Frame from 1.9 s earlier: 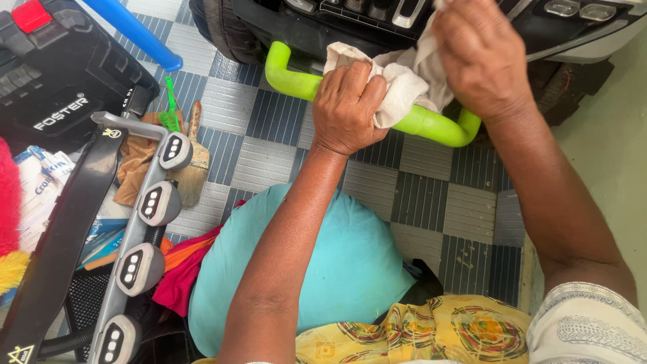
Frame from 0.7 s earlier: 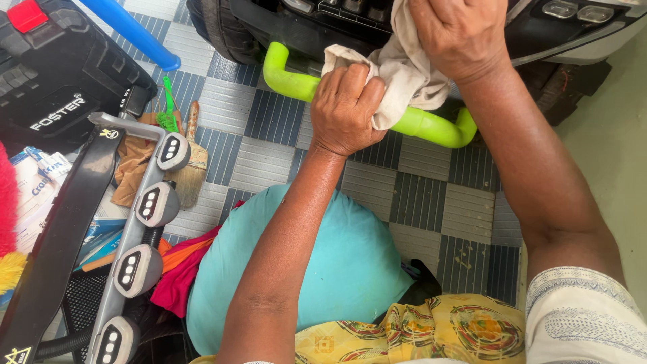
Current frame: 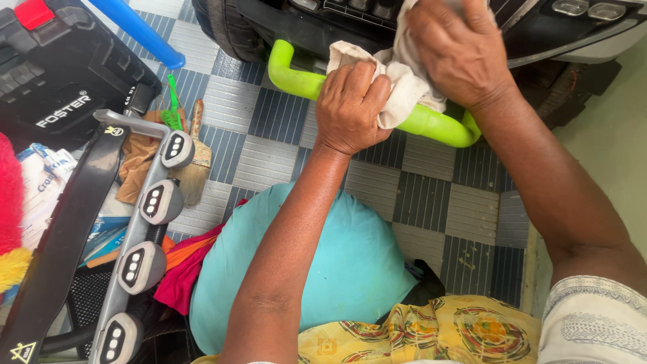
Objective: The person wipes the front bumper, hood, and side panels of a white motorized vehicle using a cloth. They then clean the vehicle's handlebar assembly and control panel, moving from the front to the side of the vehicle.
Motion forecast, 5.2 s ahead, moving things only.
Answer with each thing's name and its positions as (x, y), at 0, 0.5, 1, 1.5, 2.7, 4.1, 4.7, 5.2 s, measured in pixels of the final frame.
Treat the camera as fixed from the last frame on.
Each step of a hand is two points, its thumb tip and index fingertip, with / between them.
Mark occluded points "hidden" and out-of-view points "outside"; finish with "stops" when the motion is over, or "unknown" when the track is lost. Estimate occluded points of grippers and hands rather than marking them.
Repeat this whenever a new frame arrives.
off-white cleaning cloth: (404, 73) (408, 70) (410, 67) (404, 56) (391, 66) (374, 51) (369, 51) (367, 51)
right hand: (418, 42)/(422, 25) (431, 28)/outside (427, 67)/(419, 52) outside (397, 30)/(393, 4) (374, 35)/(365, 11) (369, 45)/(364, 15) (370, 29)/outside

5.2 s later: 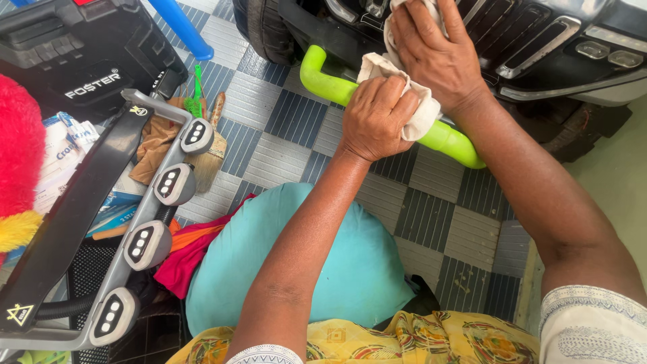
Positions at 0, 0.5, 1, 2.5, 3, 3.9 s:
off-white cleaning cloth: (397, 67) (396, 69) (407, 58) (384, 58) (386, 61) (426, 75)
right hand: (402, 47)/(401, 18) (399, 57)/(398, 41) (407, 1)/outside (388, 48)/(380, 35) (392, 27)/outside (449, 64)/(443, 46)

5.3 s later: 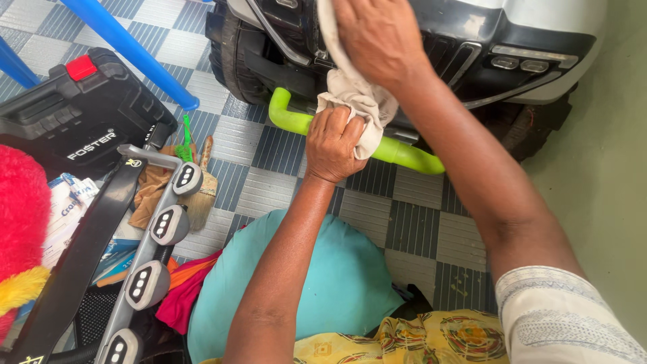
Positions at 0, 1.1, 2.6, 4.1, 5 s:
off-white cleaning cloth: (354, 86) (339, 81) (415, 93) (366, 148) (276, 124)
left hand: (373, 129)/(358, 127) (372, 127)/(357, 126) (375, 145)/(366, 122) (365, 167)/(368, 121) (281, 124)/(270, 105)

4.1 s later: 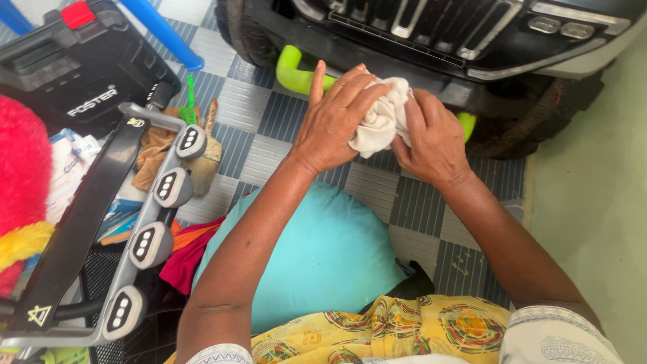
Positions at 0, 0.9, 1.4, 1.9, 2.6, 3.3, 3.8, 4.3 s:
off-white cleaning cloth: (382, 116) (286, 87) (272, 79) (280, 35) (294, 30) (359, 57) (411, 83) (392, 66)
left hand: (380, 137)/(387, 85) (292, 86)/(280, 65) (275, 88)/(274, 74) (269, 29)/(256, 5) (298, 51)/(287, 12) (346, 65)/(349, 58) (392, 94)/(403, 82) (371, 64)/(382, 53)
right hand: (395, 133)/(407, 95) (311, 96)/(308, 55) (286, 88)/(273, 62) (297, 37)/(293, 25) (322, 45)/(313, 28) (382, 69)/(365, 66) (436, 93)/(421, 89) (427, 84)/(404, 70)

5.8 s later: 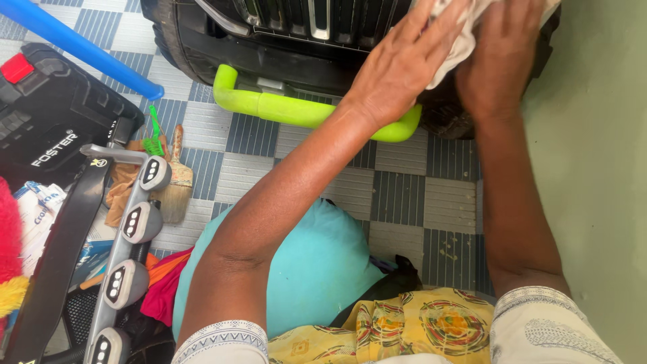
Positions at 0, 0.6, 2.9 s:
off-white cleaning cloth: (460, 35) (446, 40) hidden
left hand: (424, 50)/(459, 15) (395, 97)/(407, 77) (220, 28)/(219, 25)
right hand: (491, 35)/(505, 1) (428, 73)/(434, 55) (243, 41)/(239, 39)

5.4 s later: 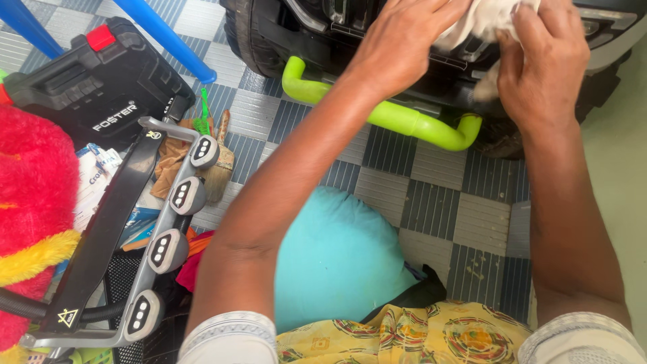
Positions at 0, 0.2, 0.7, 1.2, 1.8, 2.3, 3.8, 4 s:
off-white cleaning cloth: (490, 20) (455, 64) (428, 104) (426, 106) (328, 73) (299, 66) (356, 79) (337, 73)
left hand: (424, 27)/outside (389, 78)/(421, 47) (425, 130)/(416, 94) (409, 134)/(412, 100) (311, 101)/(303, 72) (285, 85)/(287, 69) (346, 103)/(336, 76) (319, 95)/(312, 72)
right hand: (514, 46)/(519, 26) (471, 83)/(479, 59) (426, 146)/(439, 114) (411, 139)/(431, 108) (329, 116)/(335, 87) (313, 104)/(298, 73) (353, 112)/(374, 95) (329, 110)/(344, 84)

